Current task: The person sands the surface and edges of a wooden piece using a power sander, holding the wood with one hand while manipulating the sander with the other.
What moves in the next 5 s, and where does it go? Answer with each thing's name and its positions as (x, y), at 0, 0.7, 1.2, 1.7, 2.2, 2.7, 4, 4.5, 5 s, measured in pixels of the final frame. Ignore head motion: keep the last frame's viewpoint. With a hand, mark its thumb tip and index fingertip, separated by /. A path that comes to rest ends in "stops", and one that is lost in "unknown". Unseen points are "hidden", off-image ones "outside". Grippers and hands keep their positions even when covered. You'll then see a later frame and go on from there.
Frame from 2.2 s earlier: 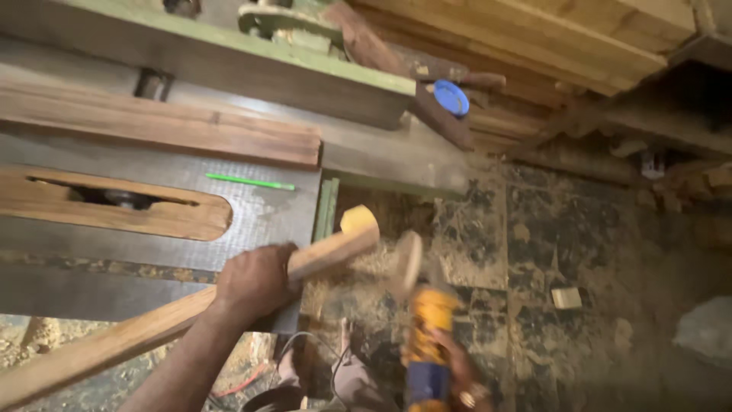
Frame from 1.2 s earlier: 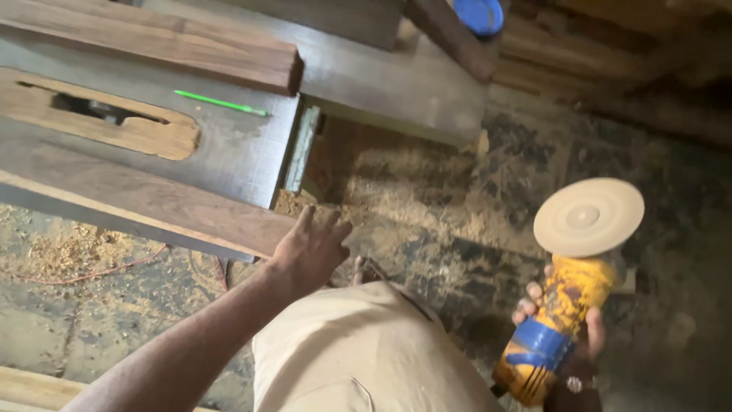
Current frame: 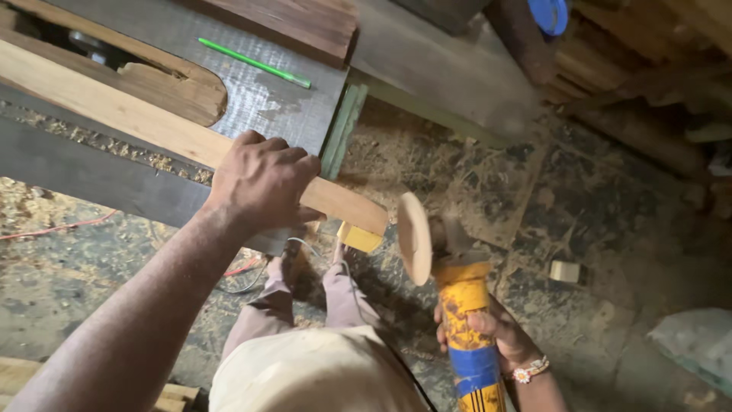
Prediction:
long light wooden piece with tenon: (160, 128) (163, 136) (163, 140) (159, 144) (158, 143) (156, 142) (154, 143) (148, 135) (146, 131)
yellow and blue disc sander: (462, 300) (460, 288) (458, 281) (459, 284) (462, 282) (455, 281) (457, 290) (434, 303) (432, 303)
right hand: (476, 318)/(446, 294) (474, 315)/(443, 297) (471, 304)/(442, 290) (473, 307)/(444, 293) (474, 306)/(448, 292) (468, 307)/(443, 289) (468, 316)/(442, 301) (440, 332)/(419, 309) (436, 331)/(416, 309)

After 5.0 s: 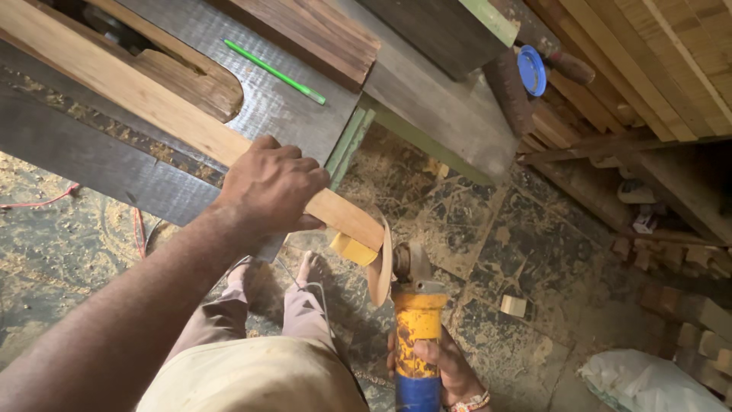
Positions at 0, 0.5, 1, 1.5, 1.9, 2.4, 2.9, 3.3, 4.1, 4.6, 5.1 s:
long light wooden piece with tenon: (169, 114) (167, 116) (165, 115) (162, 116) (160, 120) (159, 119) (167, 127) (168, 130) (158, 135) (155, 134) (153, 140)
yellow and blue disc sander: (417, 320) (428, 319) (429, 315) (428, 314) (431, 316) (431, 318) (419, 314) (416, 317) (426, 311) (433, 308) (436, 299)
left hand: (319, 235)/(314, 184) (318, 236)/(312, 186) (316, 237)/(311, 187) (315, 238)/(305, 189) (316, 239)/(306, 189) (316, 239)/(307, 189) (322, 229)/(307, 185) (322, 223)/(310, 182) (321, 228)/(306, 184) (316, 232)/(305, 184) (318, 236)/(299, 191)
right hand: (421, 348)/(400, 326) (432, 343)/(408, 318) (435, 342)/(412, 321) (437, 341)/(414, 321) (439, 341)/(416, 319) (439, 344)/(415, 319) (425, 343)/(402, 323) (418, 341)/(393, 322) (432, 336)/(408, 315) (441, 332)/(416, 311) (442, 324)/(418, 307)

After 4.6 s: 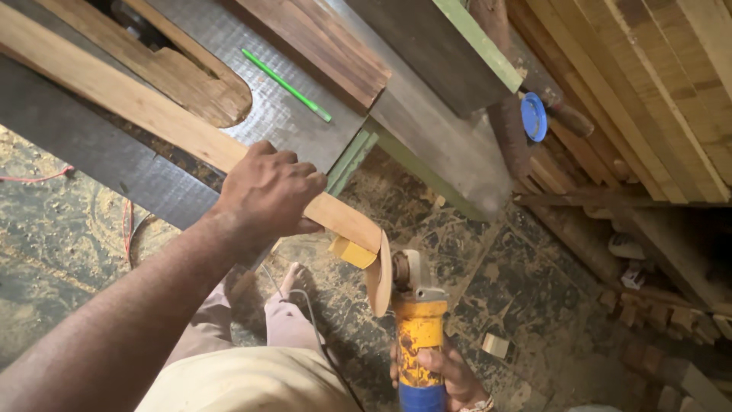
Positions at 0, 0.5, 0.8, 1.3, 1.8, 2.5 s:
yellow and blue disc sander: (419, 327) (422, 319) (425, 316) (424, 308) (423, 310) (431, 307)
right hand: (424, 353)/(402, 329) (427, 345)/(404, 325) (430, 344)/(406, 323) (432, 335)/(409, 319) (431, 337)/(408, 321) (440, 334)/(415, 316)

